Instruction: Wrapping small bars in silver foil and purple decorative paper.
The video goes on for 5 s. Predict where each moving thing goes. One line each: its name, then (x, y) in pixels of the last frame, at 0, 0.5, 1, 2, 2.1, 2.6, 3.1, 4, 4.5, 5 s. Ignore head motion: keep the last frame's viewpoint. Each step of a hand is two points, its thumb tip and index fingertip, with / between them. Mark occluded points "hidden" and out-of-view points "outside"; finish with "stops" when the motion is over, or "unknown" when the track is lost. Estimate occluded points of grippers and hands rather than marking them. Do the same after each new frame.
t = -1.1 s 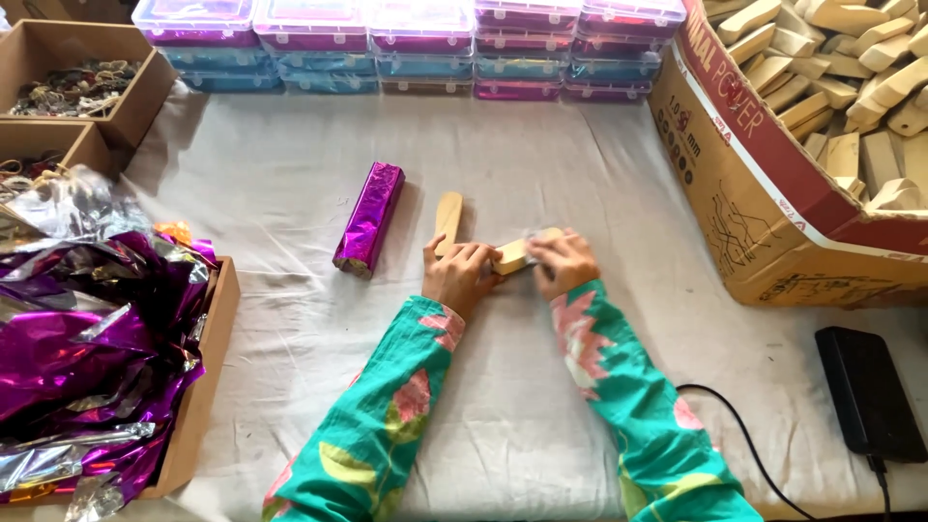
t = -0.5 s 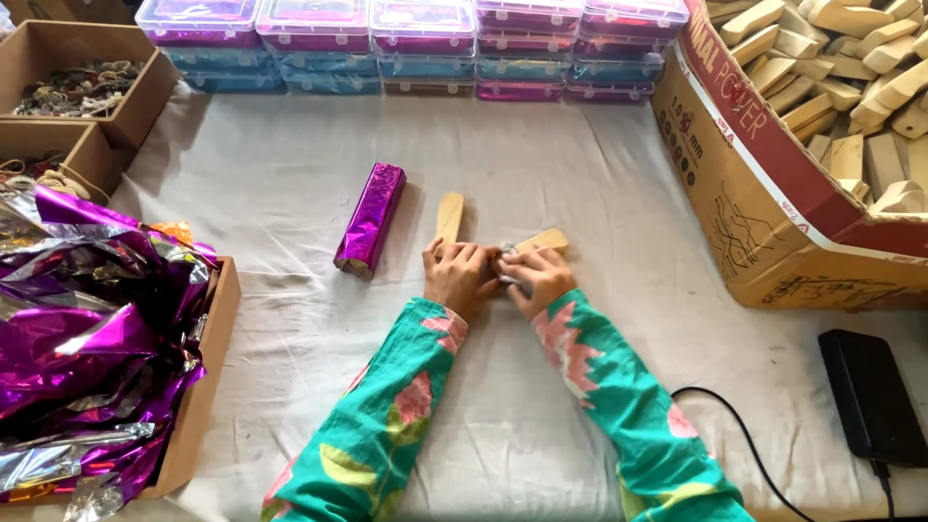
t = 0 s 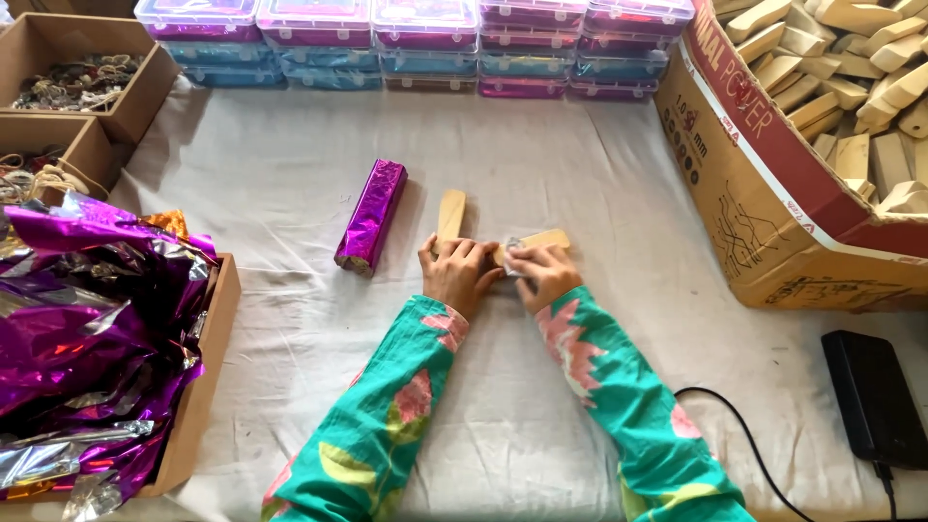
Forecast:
small grey-white cloth: (512, 257) (505, 260) (503, 253) (526, 245) (553, 236) (558, 238) (531, 236) (524, 241) (542, 249) (563, 244)
light wooden bar: (534, 246) (534, 245) (532, 245) (519, 249) (523, 249) (524, 252) (517, 250) (515, 251) (523, 259) (525, 258)
right hand: (527, 274)/(514, 257) (519, 278)/(503, 263) (519, 274)/(504, 256) (535, 257)/(526, 252) (556, 250)/(547, 243) (567, 248)/(556, 236) (542, 256)/(527, 238) (536, 261)/(521, 242) (549, 254)/(540, 250) (567, 252)/(560, 242)

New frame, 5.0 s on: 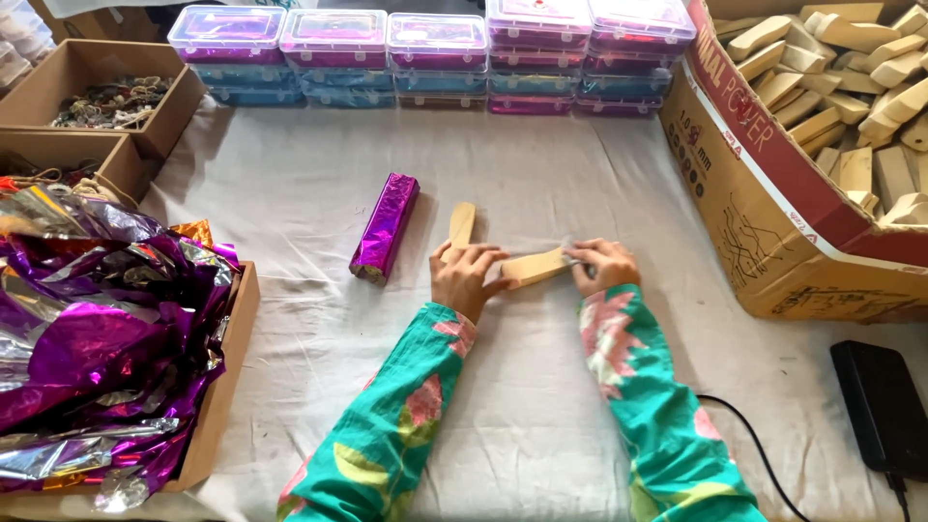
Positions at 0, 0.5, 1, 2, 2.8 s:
small grey-white cloth: (571, 254) (672, 261) stops
light wooden bar: (461, 229) (466, 229) (536, 265) (543, 258) (532, 253)
left hand: (516, 282)/(505, 253) (475, 254)/(447, 219) (548, 294)/(540, 270) (523, 285)/(520, 248) (504, 273)/(506, 237)
right hand: (576, 261)/(568, 252) (571, 255)/(598, 212) (537, 268)/(553, 229) (574, 247)/(580, 231) (558, 274)/(568, 236)

